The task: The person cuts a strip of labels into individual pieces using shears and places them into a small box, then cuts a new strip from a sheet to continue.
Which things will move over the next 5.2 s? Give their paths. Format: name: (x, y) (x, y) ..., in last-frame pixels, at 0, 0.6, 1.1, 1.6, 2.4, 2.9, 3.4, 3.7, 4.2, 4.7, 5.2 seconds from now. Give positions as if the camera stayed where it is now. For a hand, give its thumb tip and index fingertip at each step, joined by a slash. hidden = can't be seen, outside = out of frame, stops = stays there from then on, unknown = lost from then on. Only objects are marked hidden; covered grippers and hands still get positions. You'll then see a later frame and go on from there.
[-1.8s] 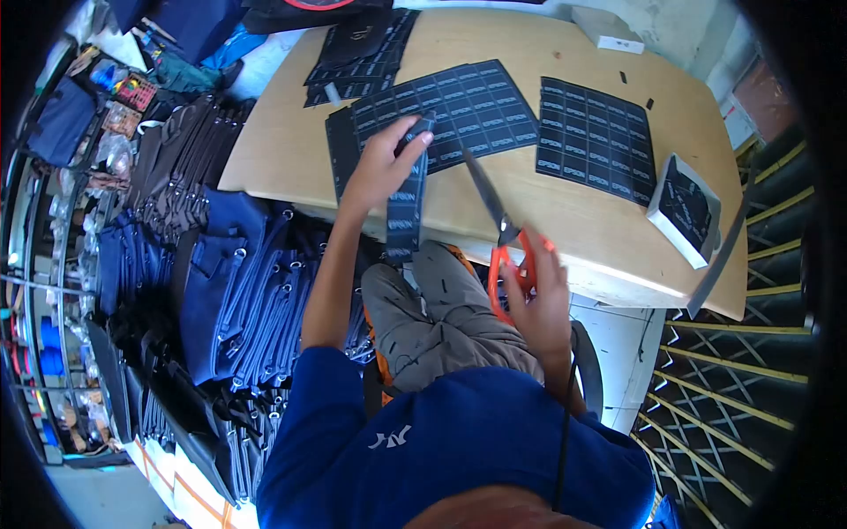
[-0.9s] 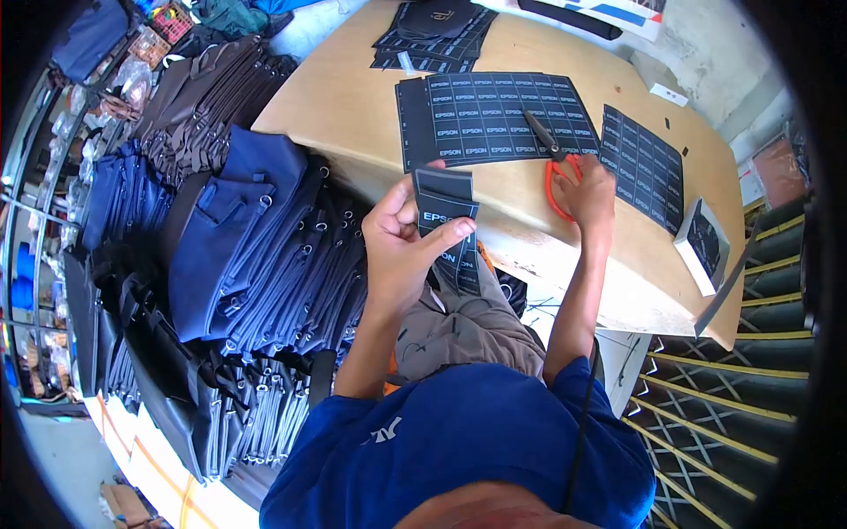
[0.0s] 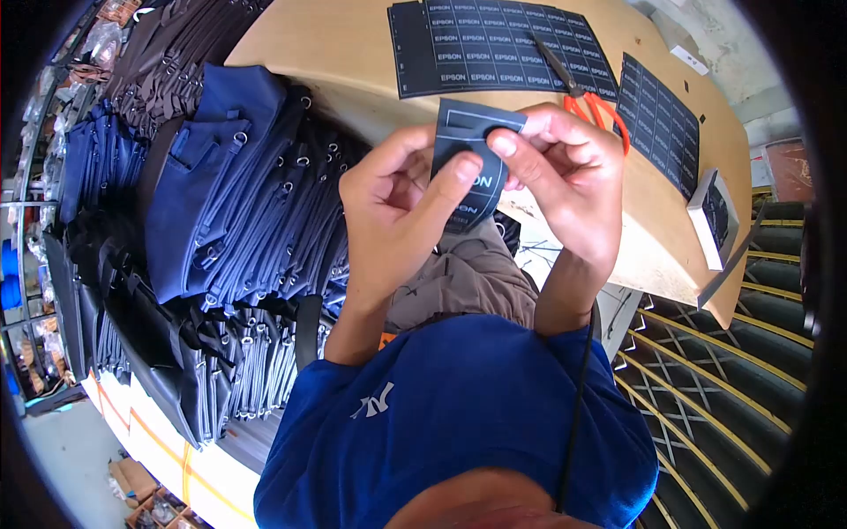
stacked black EPSON label strips: (471, 169) (471, 180) (471, 170) (452, 166) (447, 178) (443, 185) (447, 185) (448, 184) (450, 183) (433, 184) (399, 226)
left hand: (474, 161)/(465, 133) (460, 157)/(453, 142) (452, 156)/(444, 132) (436, 139)/(425, 120) (415, 114)/(436, 94) (421, 114)/(442, 99) (429, 113)/(439, 98) (430, 112)/(442, 99) (424, 117)/(452, 102) (437, 118)/(456, 123) (436, 182)/(442, 196)
right hand: (494, 144)/(492, 136) (486, 165)/(484, 153) (485, 159)/(490, 156) (455, 193)/(464, 163) (447, 194)/(443, 200) unknown

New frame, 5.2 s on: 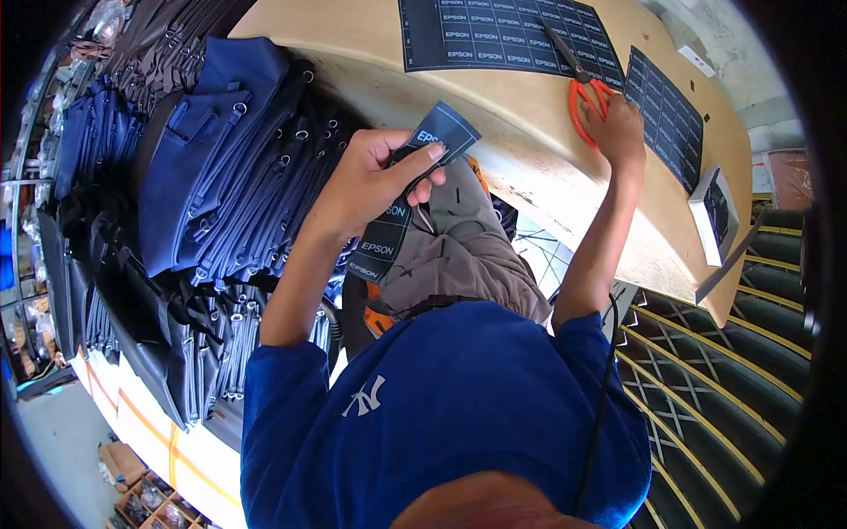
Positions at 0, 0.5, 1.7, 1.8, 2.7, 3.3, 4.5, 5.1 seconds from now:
orange-handled shears: (582, 78) (583, 80) (506, 235) (506, 235) (504, 234) (503, 232) (522, 196) (539, 156)
stacked black EPSON label strips: (400, 192) (398, 199) (407, 202) (407, 205) (407, 214) (407, 212) (416, 218) (426, 237)
left hand: (440, 149)/(446, 165) (431, 154)/(442, 164) (445, 177)/(439, 204) (445, 181)/(440, 207) (450, 191)/(444, 214) (452, 188)/(443, 210) (460, 196)/(451, 217) (476, 211)/(479, 225)
right hand: (584, 102)/(609, 103) (572, 102)/(602, 106) (528, 273)/(502, 250) (528, 272)/(502, 248) (524, 276)/(503, 250) (507, 258)/(501, 258) (538, 241)/(512, 234) (492, 195)/(514, 181)

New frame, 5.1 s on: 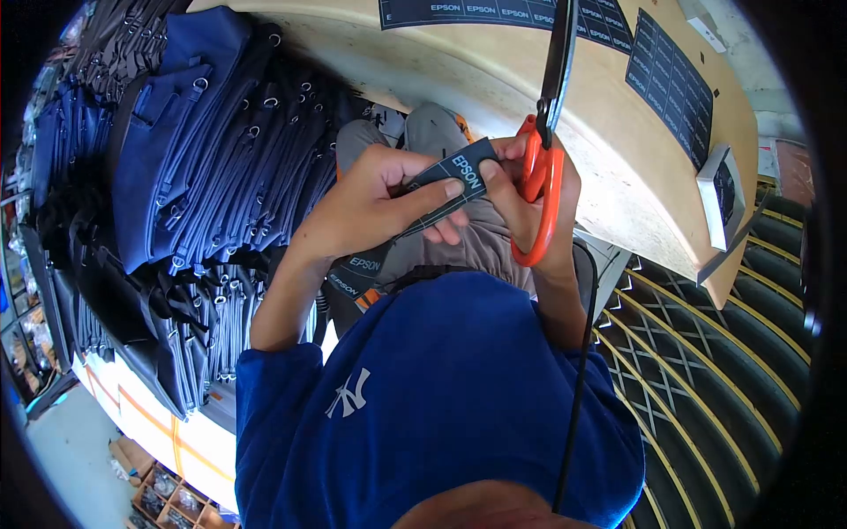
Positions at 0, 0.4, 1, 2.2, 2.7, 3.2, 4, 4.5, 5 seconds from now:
orange-handled shears: (545, 126) (548, 126) (515, 239) (515, 229) (534, 212) (574, 176) (606, 120) (629, 136) (636, 131)
stacked black EPSON label strips: (404, 218) (414, 210) (388, 167) (412, 175) (438, 156) (512, 78) (544, 20) (565, 9) (572, 26)
cut black EPSON label piece: hidden hidden hidden hidden hidden hidden hidden (607, 31) (618, 53)
left hand: (463, 188)/(467, 202) (451, 194)/(453, 211) (426, 136)/(430, 156) (457, 149)/(455, 175) (500, 129)/(494, 147) (574, 79)/(557, 96) (610, 35)/(592, 41) (630, 36)/(605, 43) (643, 61)/(618, 66)
right hand: (483, 166)/(510, 150) (490, 165)/(516, 150) (525, 306)/(507, 256) (534, 290)/(504, 248) (539, 255)/(522, 234) (561, 192)/(565, 205) (594, 131)/(594, 152) (653, 163)/(597, 172) (662, 167)/(604, 162)

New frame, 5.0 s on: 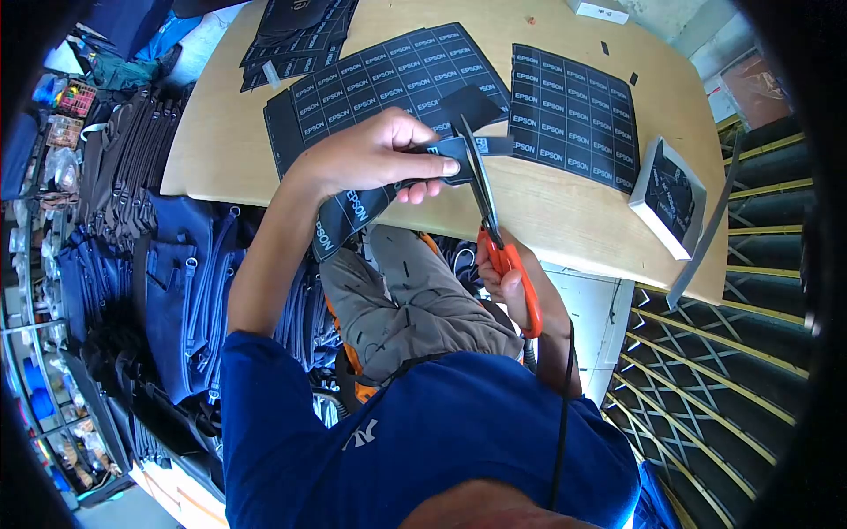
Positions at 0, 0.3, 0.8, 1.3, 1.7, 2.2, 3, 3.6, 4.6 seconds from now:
orange-handled shears: (494, 234) (493, 232) (491, 231) (492, 225) (529, 220) (503, 246) (493, 252) (487, 250) (462, 315)
stacked black EPSON label strips: (377, 188) (377, 195) (376, 197) (376, 195) (382, 223) (391, 307) (378, 323) (379, 316) (353, 288)
cut black EPSON label piece: (483, 132) (488, 142) (487, 139) (471, 165) stops
left hand: (460, 170)/(444, 187) (462, 181)/(440, 199) (462, 182)/(437, 199) (455, 178)/(433, 196) (435, 192)/(430, 208) (446, 282)/(448, 292) (397, 329)/(412, 329) (392, 316)/(399, 324) (368, 289)/(379, 298)
right hand: (507, 275)/(484, 268) (500, 270)/(484, 268) (482, 254)/(487, 268) (482, 243)/(489, 269) (500, 262)/(505, 250) (447, 274)/(468, 253) (438, 280)/(458, 266) (435, 283)/(453, 271) (441, 365)/(459, 326)

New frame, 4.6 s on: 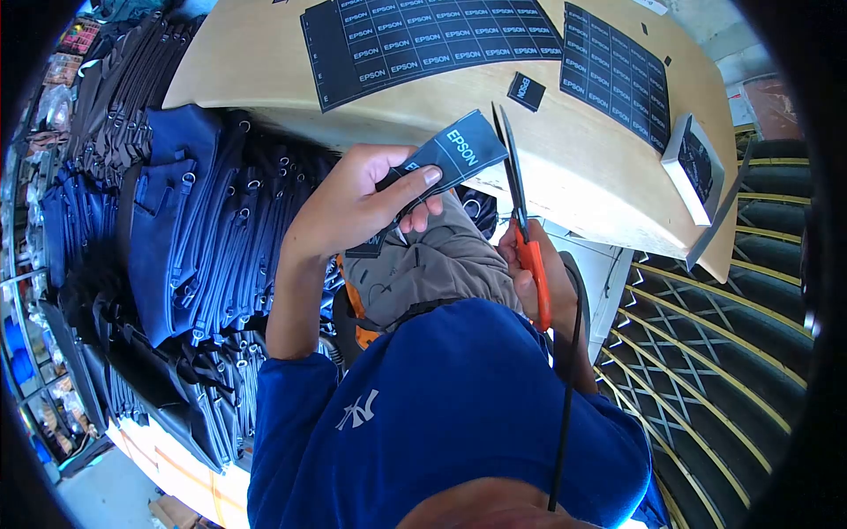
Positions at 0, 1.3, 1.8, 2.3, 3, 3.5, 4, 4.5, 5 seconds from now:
orange-handled shears: (523, 227) (510, 265) (502, 247) (498, 241) (497, 241) (508, 185) (535, 77) (559, 89) (554, 116)
stacked black EPSON label strips: (417, 175) (412, 170) (426, 189) (423, 186) (423, 180) (429, 106) (420, 11) (437, 125) (443, 158)
cut black EPSON label piece: hidden hidden hidden hidden hidden (502, 97) (490, 47) (478, 6) (478, 6)
left hand: (439, 174)/(443, 192) (432, 165)/(438, 186) (449, 183)/(451, 200) (449, 182)/(451, 199) (447, 175)/(445, 199) (463, 106)/(454, 129) (467, 14)/(456, 31) (489, 120)/(479, 142) (479, 162)/(479, 174)
right hand: (507, 277)/(509, 246) (509, 319)/(504, 279) (508, 295)/(492, 265) (513, 287)/(487, 261) (479, 262)/(489, 261) (491, 207)/(506, 220) (525, 85)/(517, 130) (495, 119)/(523, 116) (500, 152)/(528, 142)

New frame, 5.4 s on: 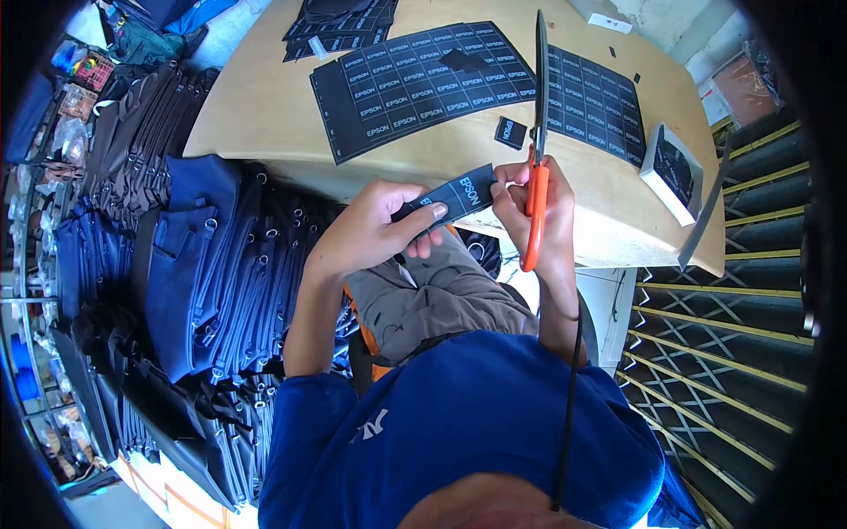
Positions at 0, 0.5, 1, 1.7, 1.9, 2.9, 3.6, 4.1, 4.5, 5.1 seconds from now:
orange-handled shears: (539, 148) (509, 249) (494, 267) (495, 259) (494, 258) (515, 177) (516, 177) (525, 169) (526, 161) (558, 133)
stacked black EPSON label strips: (434, 208) (420, 169) (438, 190) (439, 190) (439, 190) (462, 82) (463, 76) (481, 103) (484, 100) (479, 137)
cut black EPSON label piece: hidden hidden hidden hidden hidden (508, 77) (503, 64) (523, 86) (523, 89) (514, 97)
left hand: (444, 210)/(443, 228) (422, 177)/(423, 197) (442, 197)/(439, 221) (445, 197)/(440, 220) (445, 196)/(440, 218) (480, 86)/(465, 106) (482, 81)/(475, 99) (497, 109)/(481, 126) (502, 106)/(488, 124) (494, 141)/(480, 160)
right hand: (494, 191)/(515, 176) (492, 301)/(501, 281) (494, 310)/(487, 288) (498, 305)/(491, 284) (491, 292)/(489, 285) (496, 190)/(511, 208) (530, 184)/(510, 217) (542, 182)/(516, 209) (534, 163)/(519, 200) (513, 155)/(533, 154)

